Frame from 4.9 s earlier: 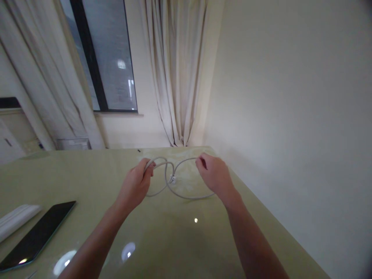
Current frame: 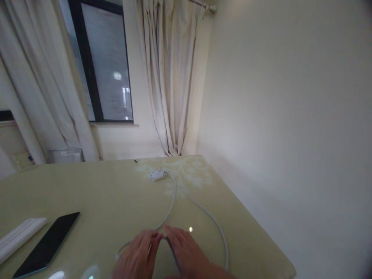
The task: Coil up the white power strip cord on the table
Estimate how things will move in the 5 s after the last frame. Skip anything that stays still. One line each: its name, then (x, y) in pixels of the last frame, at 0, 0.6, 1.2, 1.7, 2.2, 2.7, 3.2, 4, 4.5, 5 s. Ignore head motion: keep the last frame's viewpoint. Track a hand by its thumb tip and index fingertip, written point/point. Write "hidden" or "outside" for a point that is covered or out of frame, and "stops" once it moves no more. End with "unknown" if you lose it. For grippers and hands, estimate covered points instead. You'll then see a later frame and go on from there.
white power strip with cord: (170, 213) (194, 231) (198, 221) (190, 199) (195, 208) (199, 225) (189, 223) (173, 206) (183, 203) (165, 213)
left hand: (159, 240)/(159, 242) (179, 235)/(180, 237) outside/(211, 241) (208, 210)/(193, 193) (187, 200)/(194, 200) (158, 180)/(159, 181) (162, 184)/(162, 186) (166, 185)/(168, 183) (180, 198)/(184, 199) unknown
right hand: outside/(162, 227) (172, 269)/(168, 266) (203, 227)/(197, 219) (185, 226)/(177, 228) (231, 187)/(224, 209) (272, 217)/(265, 235) (236, 208)/(232, 218) (188, 188)/(185, 189) (184, 193)/(183, 200) (195, 193)/(197, 189)

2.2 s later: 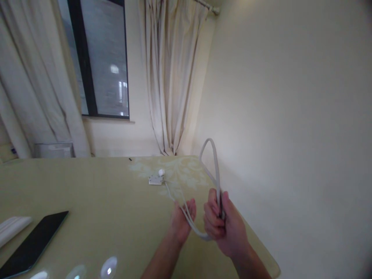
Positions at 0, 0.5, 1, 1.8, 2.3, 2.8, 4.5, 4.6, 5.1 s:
white power strip with cord: (189, 209) (192, 226) (182, 224) (167, 207) (177, 204) (158, 213) (205, 181) (206, 182) (177, 193)
left hand: (181, 201)/(188, 201) (153, 180)/(154, 181) (157, 184)/(157, 186) (161, 186)/(163, 183) (174, 199)/(178, 200) unknown
right hand: (226, 191)/(218, 212) (262, 221)/(254, 237) (229, 210)/(224, 220) (183, 189)/(180, 190) (178, 194)/(177, 200) (189, 194)/(191, 189) unknown

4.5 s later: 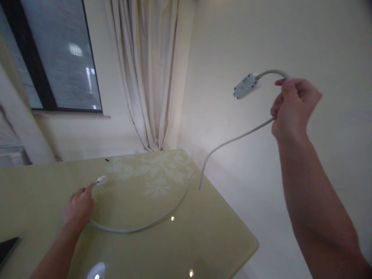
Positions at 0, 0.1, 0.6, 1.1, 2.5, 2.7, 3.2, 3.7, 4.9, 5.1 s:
white power strip with cord: (192, 174) (192, 177) (160, 196) (132, 191) (137, 193) (134, 190) (134, 188) (132, 196) (122, 199) (133, 196)
left hand: (88, 197)/(94, 187) (96, 190)/(102, 183) (155, 149)/(156, 158) (90, 156)/(94, 159) (124, 169)/(124, 177) (143, 171)/(140, 181) (119, 161)/(119, 173) (128, 177)/(122, 188) (125, 177)/(124, 184) (141, 178)/(141, 188)

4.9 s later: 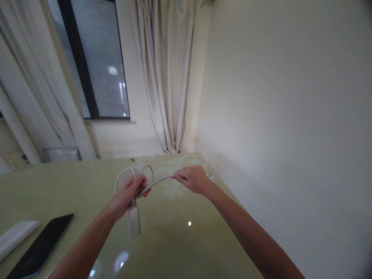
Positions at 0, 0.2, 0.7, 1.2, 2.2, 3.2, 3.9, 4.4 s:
white power strip with cord: (144, 194) (153, 192) (146, 209) (146, 208) (163, 204) (165, 203) (169, 208) (170, 215)
left hand: (147, 174)/(146, 181) (160, 177)/(160, 186) (150, 185)/(147, 192) (160, 188)/(154, 196) (163, 198)/(158, 199) (162, 184)/(161, 188) (154, 190)/(169, 192) (166, 203)/(170, 205)
right hand: (173, 177)/(176, 179) (163, 179)/(170, 180) (177, 170)/(182, 173) (170, 184)/(170, 173) (171, 186)/(176, 185) (175, 177)/(174, 177) (180, 177)/(184, 181) (189, 169)/(186, 173)

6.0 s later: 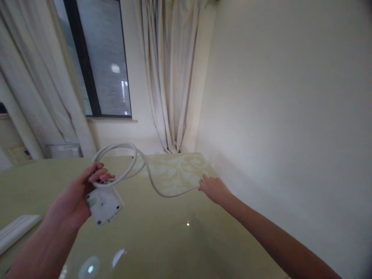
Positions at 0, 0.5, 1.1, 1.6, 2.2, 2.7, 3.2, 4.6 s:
white power strip with cord: (128, 180) (125, 189) (148, 175) (153, 181) (171, 193) (161, 192) (158, 195) (198, 183)
left hand: (101, 165)/(99, 169) (111, 157)/(107, 164) (130, 150)/(127, 157) (149, 156)/(146, 163) (173, 179)/(173, 182) (159, 174)/(159, 185) (141, 176)/(138, 182) (181, 195)/(179, 193)
right hand: (200, 189)/(201, 187) (181, 234)/(164, 235) (193, 197)/(186, 185) (179, 178)/(187, 186) (180, 143)/(184, 150) (183, 158)/(189, 153) (181, 163)/(181, 171) (217, 172)/(213, 174)

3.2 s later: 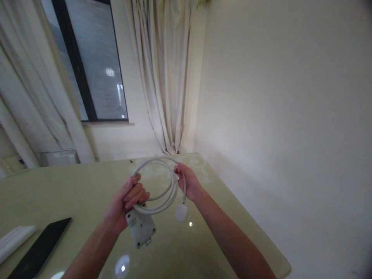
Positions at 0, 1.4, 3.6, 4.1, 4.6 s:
white power strip with cord: (156, 198) (198, 184) (199, 180) (183, 195) (173, 211)
left hand: (136, 179)/(134, 186) (180, 197)/(178, 195) (175, 217)/(166, 231) (163, 216)/(164, 207) (158, 228)/(165, 219)
right hand: (178, 164)/(178, 172) (216, 171)/(212, 173) (186, 181)/(189, 180) (176, 212)/(175, 206) (188, 226)/(180, 207)

